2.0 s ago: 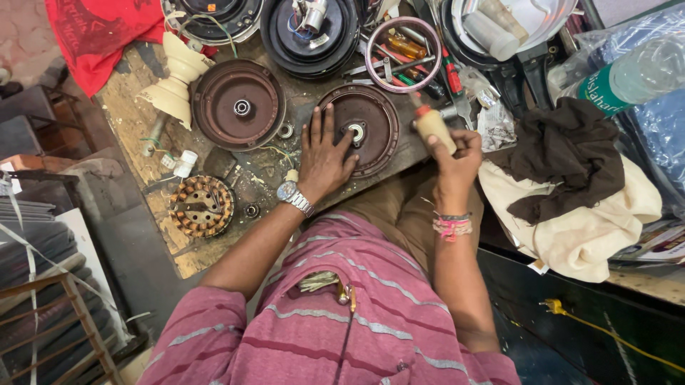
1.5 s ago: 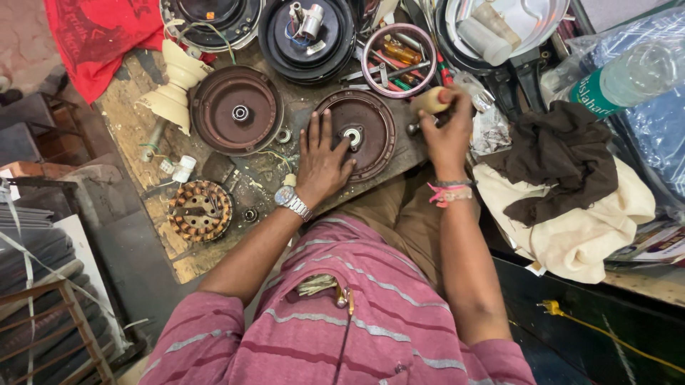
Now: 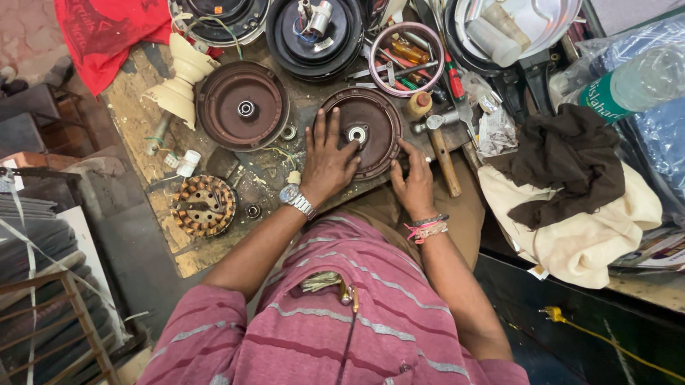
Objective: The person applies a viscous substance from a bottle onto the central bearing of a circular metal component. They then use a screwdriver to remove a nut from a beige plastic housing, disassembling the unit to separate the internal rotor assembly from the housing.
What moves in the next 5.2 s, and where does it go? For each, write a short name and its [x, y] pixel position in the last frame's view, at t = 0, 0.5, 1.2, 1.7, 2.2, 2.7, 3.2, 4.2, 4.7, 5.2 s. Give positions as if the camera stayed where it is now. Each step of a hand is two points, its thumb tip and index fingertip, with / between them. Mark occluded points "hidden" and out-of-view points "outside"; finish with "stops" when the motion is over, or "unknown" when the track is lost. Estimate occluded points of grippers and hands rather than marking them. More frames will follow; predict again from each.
small oil bottle with red nozzle: [418, 105] [418, 105] [418, 105] [425, 107] [401, 137] [396, 141] [394, 142] [448, 109] [420, 101] [425, 103]
right hand: [395, 162]/[402, 140] [396, 163]/[402, 140] [414, 141]/[425, 126] [413, 118]/[435, 103] [395, 148]/[419, 125] [391, 151]/[409, 131] [389, 151]/[406, 132] [439, 126]/[471, 117] [414, 112]/[438, 95] [414, 116]/[441, 95]

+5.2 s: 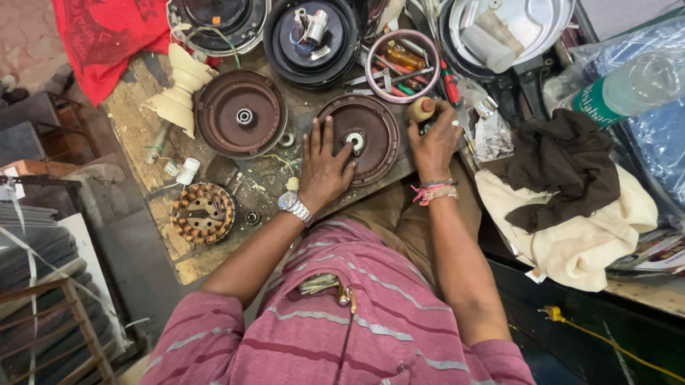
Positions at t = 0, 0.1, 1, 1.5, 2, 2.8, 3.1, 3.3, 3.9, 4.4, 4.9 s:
small oil bottle with red nozzle: [421, 110] [423, 107] [421, 109] [421, 109] [421, 109] [421, 109] [421, 109] [421, 109] [421, 109] [427, 121] [391, 150]
right hand: [410, 122]/[436, 102] [413, 121]/[438, 99] [429, 164]/[425, 146] [407, 166]/[409, 149] [406, 166]/[410, 150] [404, 166]/[408, 150] [405, 166]/[408, 151] [405, 166]/[407, 152] [413, 133]/[444, 110] [414, 130]/[437, 112] [387, 159]/[405, 138]

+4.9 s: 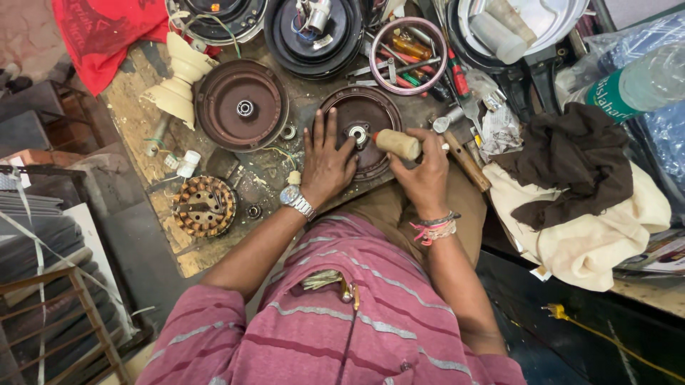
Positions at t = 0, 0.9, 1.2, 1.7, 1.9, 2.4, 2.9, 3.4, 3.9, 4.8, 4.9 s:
small oil bottle with red nozzle: [396, 143] [395, 144] [395, 145] [447, 114] [456, 105] [441, 93] [437, 99] stops
right hand: [392, 153]/[411, 132] [391, 152]/[407, 134] [391, 154]/[409, 134] [448, 129]/[468, 133] [444, 116]/[478, 101] [430, 106]/[461, 87] [430, 117]/[463, 88] [406, 156]/[420, 131] [406, 158]/[413, 138] [405, 157]/[407, 147] [405, 157]/[408, 148]

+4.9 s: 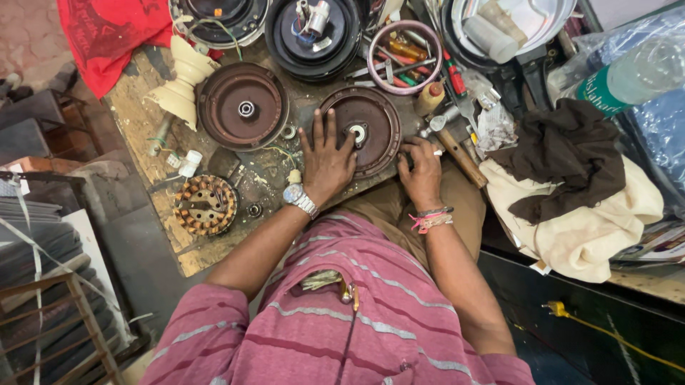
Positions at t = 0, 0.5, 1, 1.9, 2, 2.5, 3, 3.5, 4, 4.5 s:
dark brown rag: [567, 158] [567, 158] [567, 158] [570, 149] [488, 149] [370, 188] [376, 187] [522, 207] [608, 178] [608, 178]
left hand: [354, 158]/[352, 135] [354, 159]/[352, 138] [356, 156]/[350, 134] [318, 134]/[335, 122] [316, 134]/[351, 129] [329, 155]/[372, 164] [375, 191]/[385, 181] [377, 195]/[369, 170] [161, 152]/[151, 148] [132, 191]/[175, 184]
right hand: [401, 157]/[404, 148] [402, 157]/[404, 149] [402, 158]/[405, 149] [568, 184]/[582, 155] [502, 177]/[503, 146] [381, 184]/[375, 165] [369, 203]/[374, 173] [533, 203]/[538, 196] [417, 196]/[407, 185] [390, 186]/[383, 178]

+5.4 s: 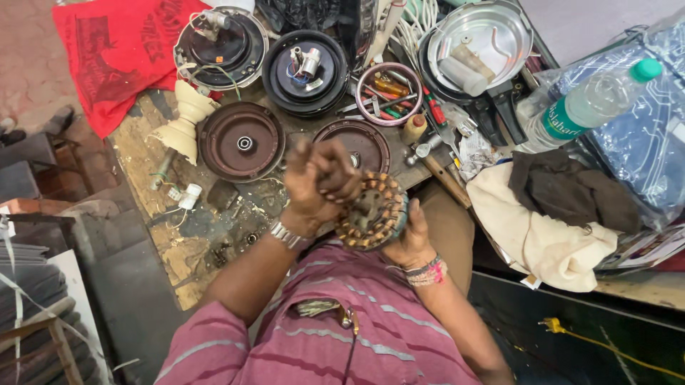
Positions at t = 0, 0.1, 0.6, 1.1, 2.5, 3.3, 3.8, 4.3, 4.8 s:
round beige fan motor cover with brown inside and bearing: [353, 150] [353, 150] [353, 150] [344, 155] [393, 146] [383, 173] [325, 202] [321, 171] [323, 158]
copper-wound stator with shaft: [371, 211] [376, 211] [426, 193] [423, 184] [404, 184] [398, 218] [377, 213] hidden hidden
left hand: [295, 136]/[345, 172] [308, 129]/[354, 165] [336, 199]/[344, 202] [329, 184]/[329, 180] [359, 207]/[368, 155] [360, 227]/[386, 192] [317, 208]/[348, 203] [323, 165]/[317, 149] [325, 159]/[318, 147]
right hand: [419, 198]/[367, 180] [419, 207]/[378, 180] [469, 198]/[435, 173] [462, 188]/[432, 163] [387, 195]/[425, 155] [436, 189]/[393, 171] [372, 235]/[375, 184] [370, 170]/[368, 156] [367, 161]/[365, 149]

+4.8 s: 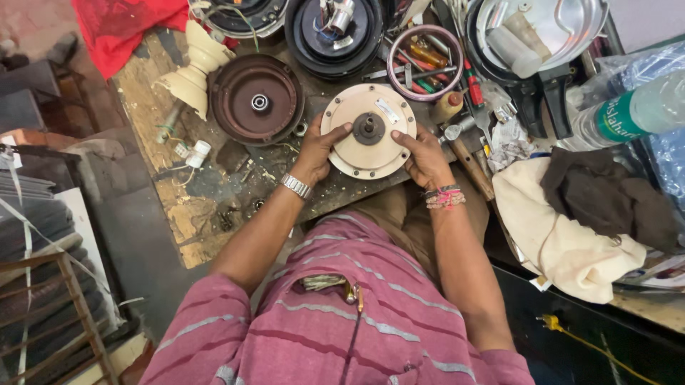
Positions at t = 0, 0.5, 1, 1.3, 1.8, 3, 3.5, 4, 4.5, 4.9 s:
black-handled screwdriver: hidden hidden hidden hidden hidden hidden [483, 109] [476, 123] [479, 113] [445, 102]
left hand: [348, 127]/[341, 112] [350, 128]/[342, 109] [367, 153]/[357, 108] [373, 149]/[360, 109] [382, 149]/[369, 113] [377, 153]/[367, 115] [376, 153]/[368, 115] [377, 152]/[368, 113] [376, 141]/[365, 105] [381, 149]/[373, 112]
right hand: [394, 134]/[393, 120] [393, 133]/[408, 120] [400, 121]/[413, 106] [456, 125]/[461, 120] [462, 130]/[467, 122] [459, 93]/[461, 77] [486, 125]/[506, 113] [475, 126]/[497, 108] [470, 114]/[536, 93] [440, 102]/[491, 64]

